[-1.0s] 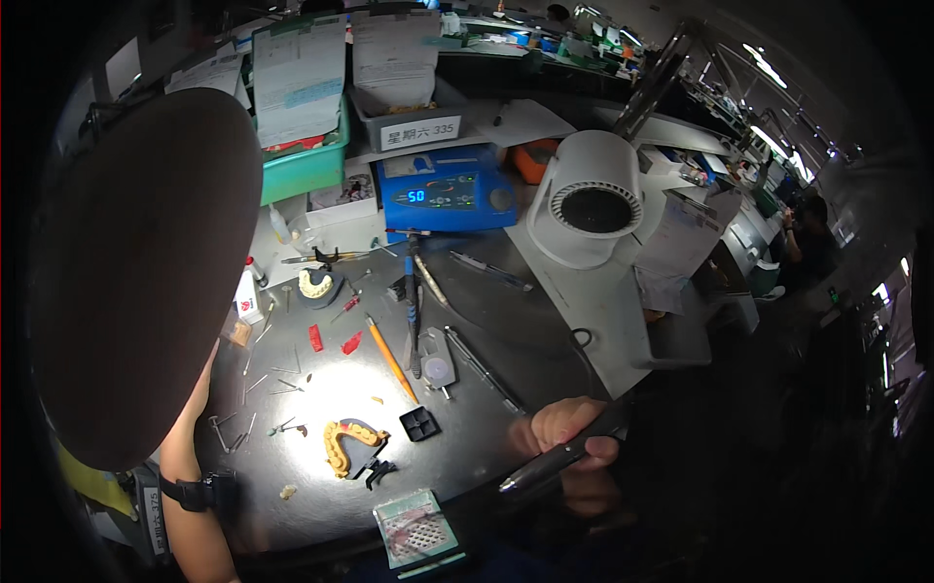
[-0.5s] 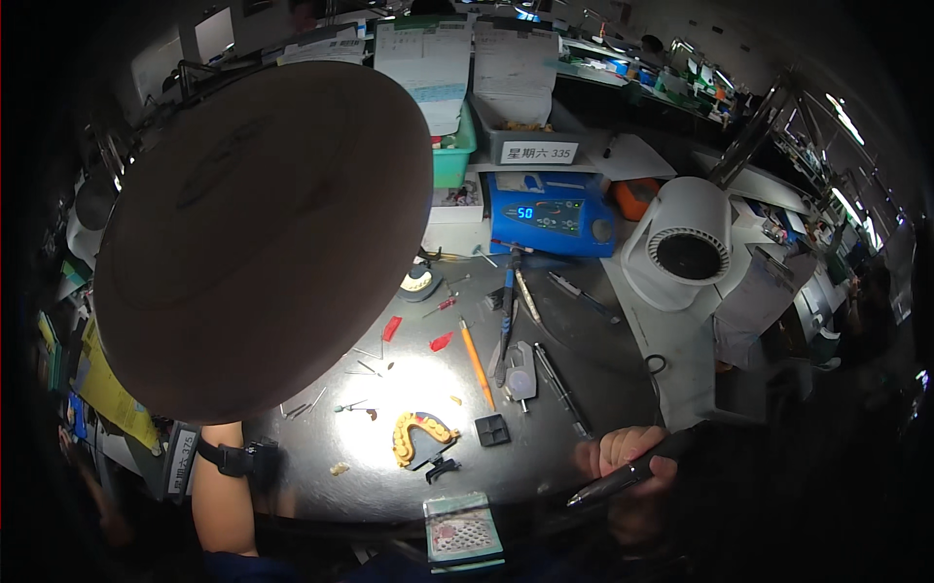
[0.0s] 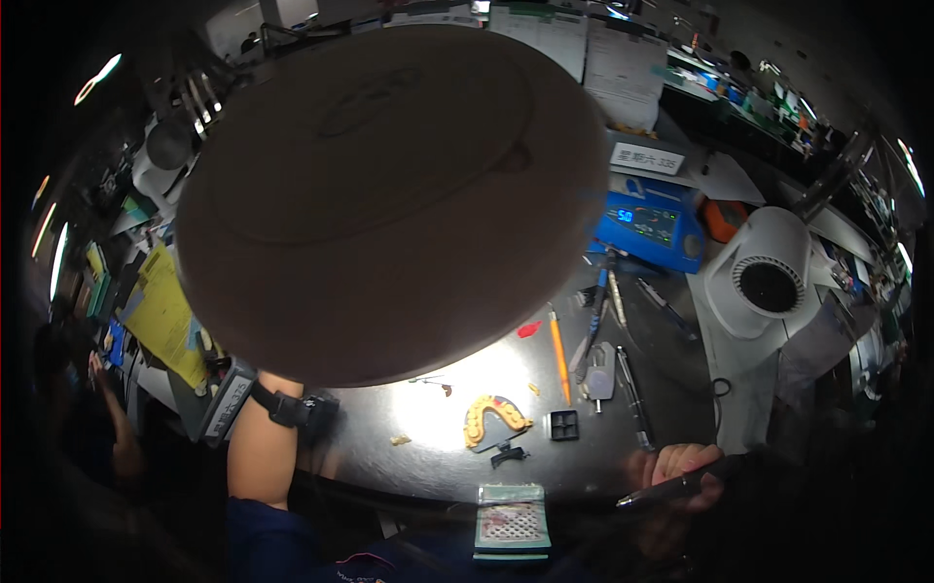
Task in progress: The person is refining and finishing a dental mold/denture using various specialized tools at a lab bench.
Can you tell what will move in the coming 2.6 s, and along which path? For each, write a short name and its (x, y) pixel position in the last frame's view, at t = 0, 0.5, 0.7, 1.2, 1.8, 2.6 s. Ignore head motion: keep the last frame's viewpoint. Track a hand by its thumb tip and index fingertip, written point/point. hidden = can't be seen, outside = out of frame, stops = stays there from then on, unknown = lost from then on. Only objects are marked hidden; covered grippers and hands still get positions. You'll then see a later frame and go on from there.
dark dental rotary handpiece: (676, 485) (679, 484) (675, 483) (672, 482) (672, 485) (536, 538)
left hand: (320, 294)/(317, 283) (359, 280)/(356, 268) (356, 283)/(355, 271) (357, 270)/(358, 259) (389, 278)/(392, 267) (448, 538)/(424, 536)
right hand: (702, 479)/(689, 468) (712, 480)/(693, 466) (706, 479)/(690, 466) (706, 478)/(689, 466) (701, 480)/(687, 466) (574, 574)/(569, 548)

